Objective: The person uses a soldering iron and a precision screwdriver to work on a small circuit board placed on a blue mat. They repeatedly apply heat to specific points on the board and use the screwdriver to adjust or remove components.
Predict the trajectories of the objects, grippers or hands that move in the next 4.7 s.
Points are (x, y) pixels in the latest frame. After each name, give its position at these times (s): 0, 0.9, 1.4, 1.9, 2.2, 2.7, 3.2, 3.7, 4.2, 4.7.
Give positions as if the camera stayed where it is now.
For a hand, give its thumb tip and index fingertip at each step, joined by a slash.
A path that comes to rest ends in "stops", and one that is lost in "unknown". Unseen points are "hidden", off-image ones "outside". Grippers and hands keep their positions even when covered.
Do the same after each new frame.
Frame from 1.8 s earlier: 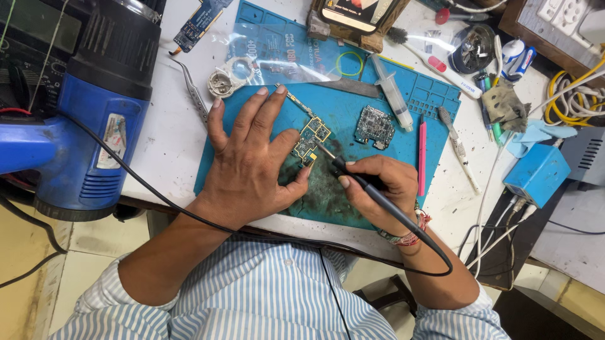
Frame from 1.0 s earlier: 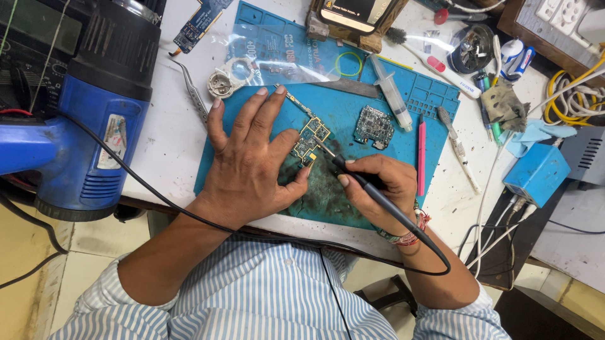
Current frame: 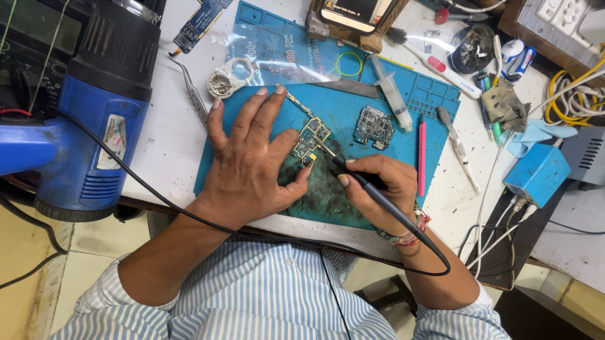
black corded soldering iron: (371, 189) (370, 191) (372, 190) (373, 192) (372, 192) (373, 192) (386, 183) (394, 189) (388, 189) (374, 196)
left hand: (305, 172)/(290, 142) (305, 171)/(289, 142) (305, 171)/(290, 141) (306, 171)/(289, 143) (305, 171)/(288, 143) (306, 171)/(289, 142) (304, 171)/(289, 137) (281, 169)/(297, 131) (288, 173)/(309, 134) (302, 203)/(296, 167)
right hand: (343, 176)/(350, 164) (343, 181)/(351, 169) (346, 179)/(353, 168) (348, 180)/(355, 170) (349, 179)/(357, 170) (351, 178)/(358, 169) (366, 169)/(373, 160) (367, 178)/(373, 169) (359, 178)/(365, 171) (347, 181)/(354, 173)

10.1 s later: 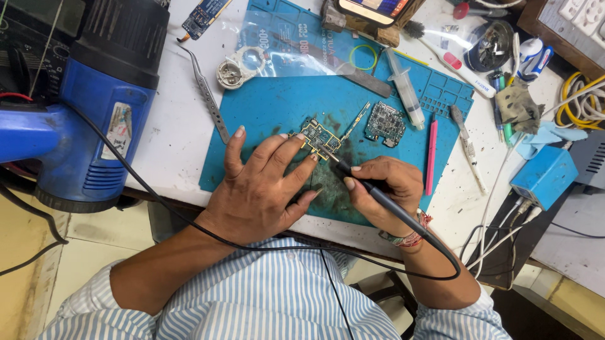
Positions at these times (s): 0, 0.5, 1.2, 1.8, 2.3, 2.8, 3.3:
black corded soldering iron: (372, 190) (372, 189) (373, 188) (374, 193) (374, 193) (379, 191) (394, 188)
right hand: (349, 179)/(357, 171) (348, 179)/(356, 170) (350, 177)/(358, 169) (351, 181)/(360, 174) (354, 181)/(363, 174) (357, 178)/(364, 172) (371, 169)/(379, 163)

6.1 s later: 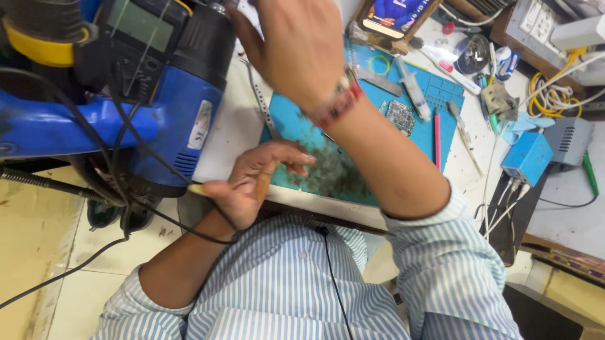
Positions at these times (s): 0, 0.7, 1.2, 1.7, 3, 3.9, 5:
gold-edged circuit board with long arm: hidden (350, 127) (345, 130) (344, 128) (333, 130) stops
blue precision screwdriver: (477, 109) (477, 109) hidden hidden (358, 142) stops
left hand: (201, 192)/(304, 164) (325, 187)/(339, 179) (336, 163)/(336, 139) (336, 159)/(335, 134) (328, 157)/(324, 133) (331, 160)/(331, 128) (330, 160)/(334, 132)

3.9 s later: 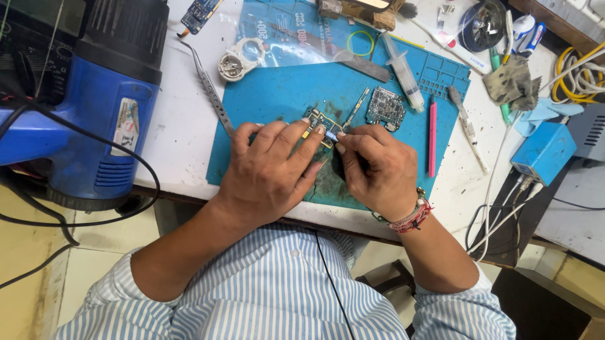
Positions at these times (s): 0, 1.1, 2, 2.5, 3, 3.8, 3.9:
blue precision screwdriver: (346, 144) (350, 149) (369, 151) (401, 147) (369, 163) stops
left hand: (317, 166)/(316, 130) (315, 166)/(319, 134) (312, 169)/(315, 129) (316, 163)/(312, 141) stops
right hand: (340, 144)/(341, 140) (341, 150)/(341, 143) (355, 151)/(359, 144) (381, 145)/(372, 144) (342, 156)/(347, 148) stops

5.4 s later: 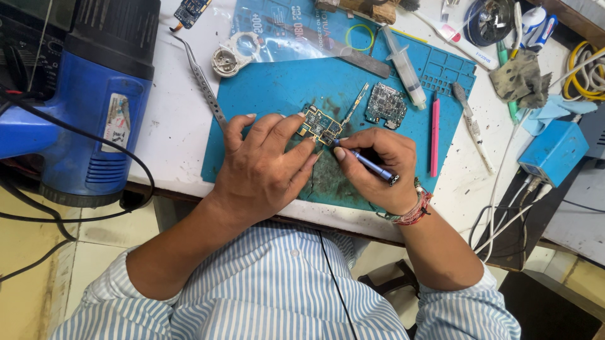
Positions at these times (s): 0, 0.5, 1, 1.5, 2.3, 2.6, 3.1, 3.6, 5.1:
blue precision screwdriver: (364, 161) (364, 160) (365, 159) (365, 161) (381, 153) (376, 154) (367, 158) (370, 160) (366, 157)
left hand: (312, 160)/(310, 140) (312, 160)/(309, 140) (312, 160)/(309, 140) (312, 159)/(309, 140) (307, 160)/(329, 107) (316, 150)/(313, 110) (320, 162)/(312, 109) (320, 161)/(313, 129) (321, 162)/(312, 130)
right hand: (341, 151)/(345, 145) (341, 151)/(345, 146) (339, 152)/(344, 145) (340, 151)/(345, 146) (357, 139)/(363, 136) (353, 142)/(359, 137) (343, 149)/(352, 142) (346, 150)/(353, 145) (343, 147)/(348, 142)

